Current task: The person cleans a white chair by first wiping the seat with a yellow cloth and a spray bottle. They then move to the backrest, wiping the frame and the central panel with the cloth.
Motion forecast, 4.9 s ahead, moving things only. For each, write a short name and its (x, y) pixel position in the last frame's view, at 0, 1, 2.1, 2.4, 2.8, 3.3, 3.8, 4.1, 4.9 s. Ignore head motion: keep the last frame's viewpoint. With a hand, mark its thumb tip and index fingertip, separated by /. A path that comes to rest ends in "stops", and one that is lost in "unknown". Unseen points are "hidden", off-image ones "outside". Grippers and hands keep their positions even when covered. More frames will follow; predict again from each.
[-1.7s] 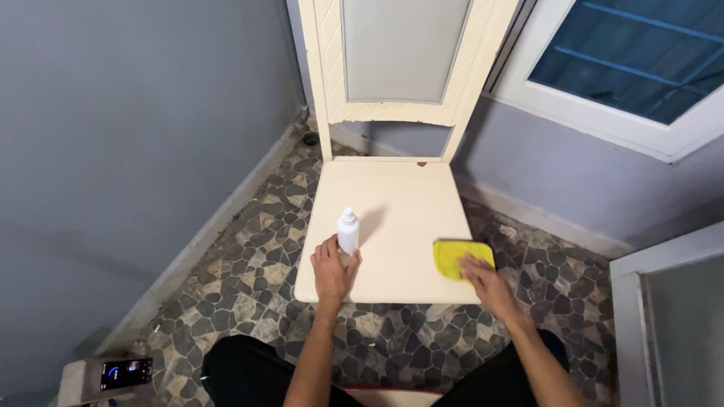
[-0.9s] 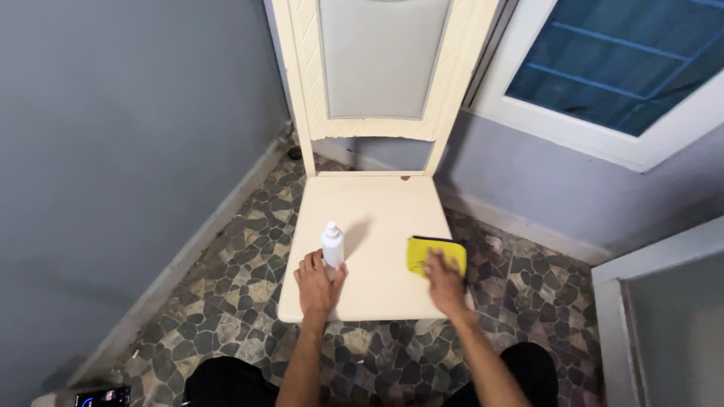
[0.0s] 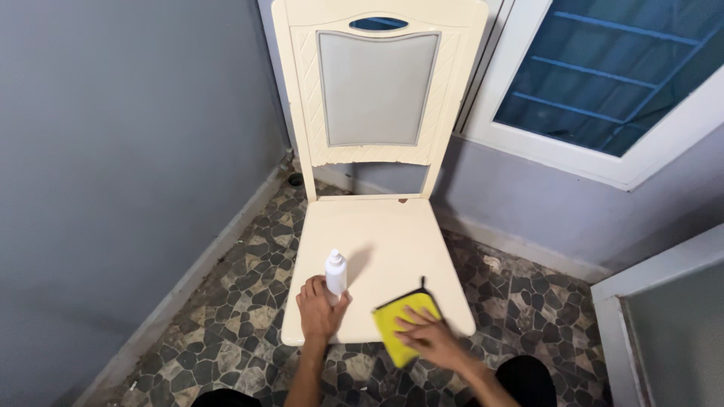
yellow cloth with black trim: (407, 324) (419, 287) (422, 280) (426, 325) (402, 297) (436, 283) (446, 295) (386, 290) (407, 324)
right hand: (404, 343)/(394, 334) (396, 298)/(401, 277) (396, 291)/(404, 271) (414, 339)/(411, 324) (380, 311)/(383, 289) (412, 291)/(421, 271) (426, 301)/(432, 275) (372, 301)/(365, 288) (398, 338)/(395, 323)

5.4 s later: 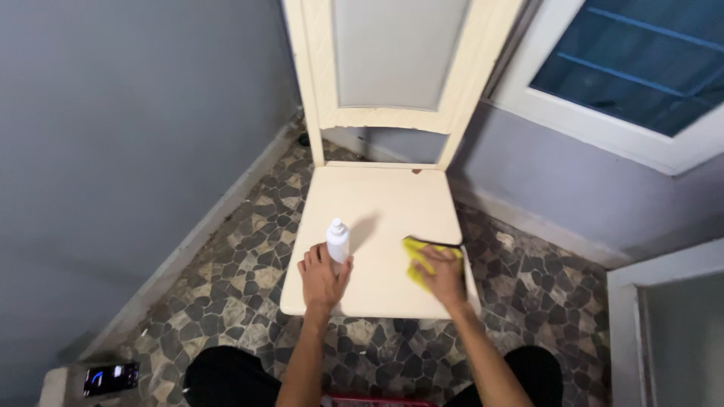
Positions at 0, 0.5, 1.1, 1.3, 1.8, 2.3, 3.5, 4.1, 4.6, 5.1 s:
yellow cloth with black trim: (433, 262) (453, 275) (455, 293) (436, 256) (452, 287) (423, 298) (419, 265) (439, 253) (453, 278) (445, 271)
right hand: (414, 263)/(420, 249) (442, 272)/(445, 260) (443, 296)/(436, 285) (415, 256)/(417, 246) (441, 290)/(436, 280) (413, 323)/(403, 309) (402, 270)/(410, 248) (418, 258)/(427, 236) (448, 290)/(444, 267) (435, 285)/(437, 260)

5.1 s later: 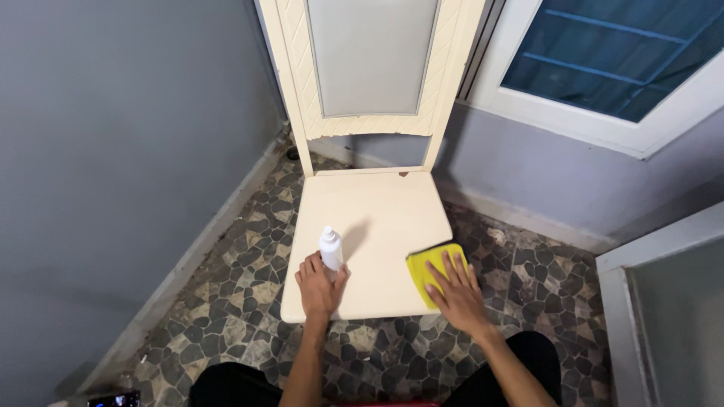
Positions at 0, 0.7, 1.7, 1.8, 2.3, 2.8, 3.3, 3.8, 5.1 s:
yellow cloth with black trim: (438, 272) (425, 271) (441, 274) (443, 266) (416, 286) (397, 266) (417, 252) (420, 279) (405, 211)
left hand: (345, 267)/(319, 253) (344, 268)/(316, 254) (344, 264)/(317, 252) (344, 265)/(315, 252) (345, 264)/(317, 251) (345, 263)/(316, 251) (344, 262)/(316, 251) (365, 290)/(358, 272) (438, 221)/(420, 197)
right hand: (429, 287)/(429, 262) (413, 283)/(415, 258) (442, 285)/(433, 266) (443, 273)/(438, 252) (415, 300)/(406, 280) (392, 277)/(388, 257) (404, 265)/(407, 244) (440, 278)/(445, 258) (434, 241)/(452, 243)

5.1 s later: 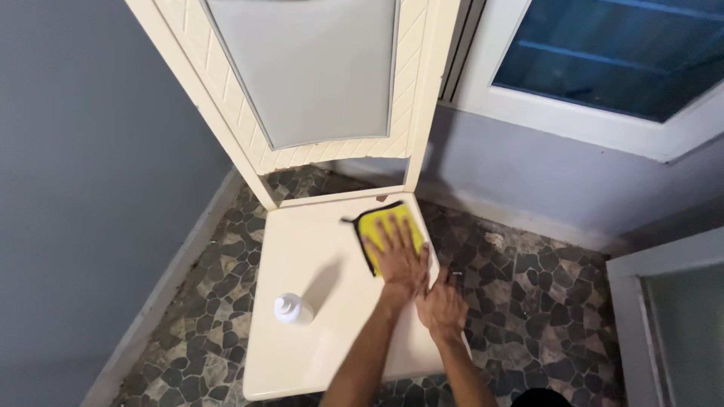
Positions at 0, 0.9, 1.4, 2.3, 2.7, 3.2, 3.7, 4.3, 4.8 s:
yellow cloth with black trim: (388, 235) (353, 248) (362, 218) (368, 262) (332, 233) (359, 226) (383, 228) (379, 224) (398, 314)
left hand: (426, 245)/(404, 218) (381, 250)/(364, 226) (392, 217)/(371, 194) (402, 264)/(384, 236) (368, 222)/(342, 204) (391, 224)/(372, 200) (414, 246)/(392, 226) (411, 230)/(396, 204) (435, 334)/(422, 293)

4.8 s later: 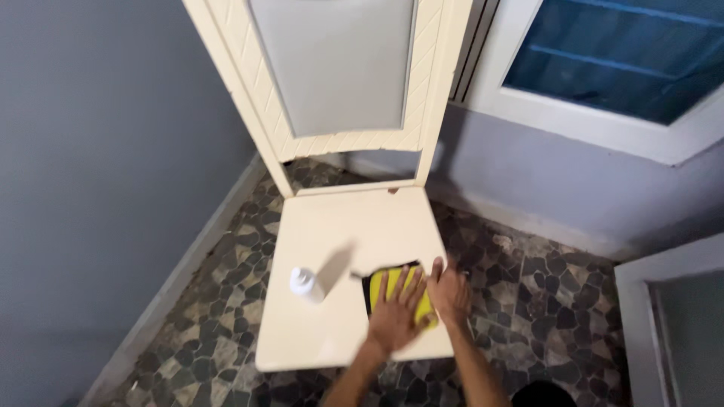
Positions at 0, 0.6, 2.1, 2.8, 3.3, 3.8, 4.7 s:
yellow cloth with black trim: (399, 295) (392, 302) (405, 266) (397, 284) (410, 269) (444, 277) (398, 296)
left hand: (434, 315)/(423, 277) (413, 309)/(413, 280) (331, 271)/(298, 251) (329, 282)/(293, 257) (328, 283)/(301, 263) (329, 284)/(300, 261) (328, 285)/(306, 265)
right hand: (436, 259)/(447, 253) (424, 284)/(430, 262) (378, 265)/(375, 245) (380, 284)/(375, 276) (396, 261)/(391, 254) (421, 270)/(419, 261) (379, 292)/(376, 283)

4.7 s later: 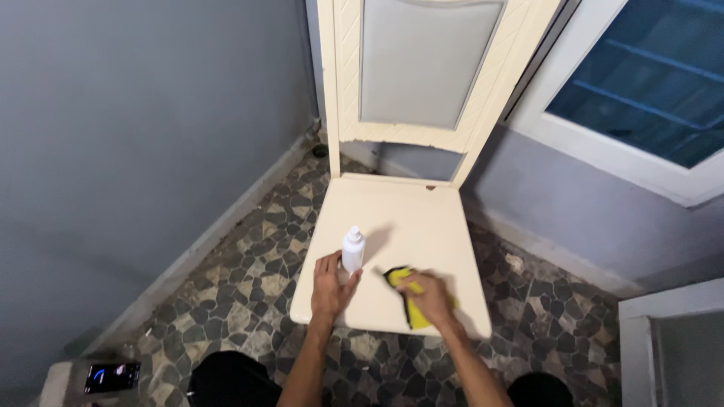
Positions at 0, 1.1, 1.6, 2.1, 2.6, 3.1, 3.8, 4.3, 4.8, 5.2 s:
yellow cloth with black trim: (420, 297) (450, 293) (449, 303) (428, 298) (398, 291) (439, 274) (436, 289) (453, 278) (466, 300) (407, 307)
right hand: (403, 291)/(400, 282) (434, 291)/(429, 276) (429, 309)/(436, 301) (409, 313)/(403, 287) (376, 296)/(375, 281) (420, 266)/(425, 260) (416, 282)/(422, 280) (435, 269)/(441, 268) (446, 290)/(455, 291) (391, 305)/(393, 304)

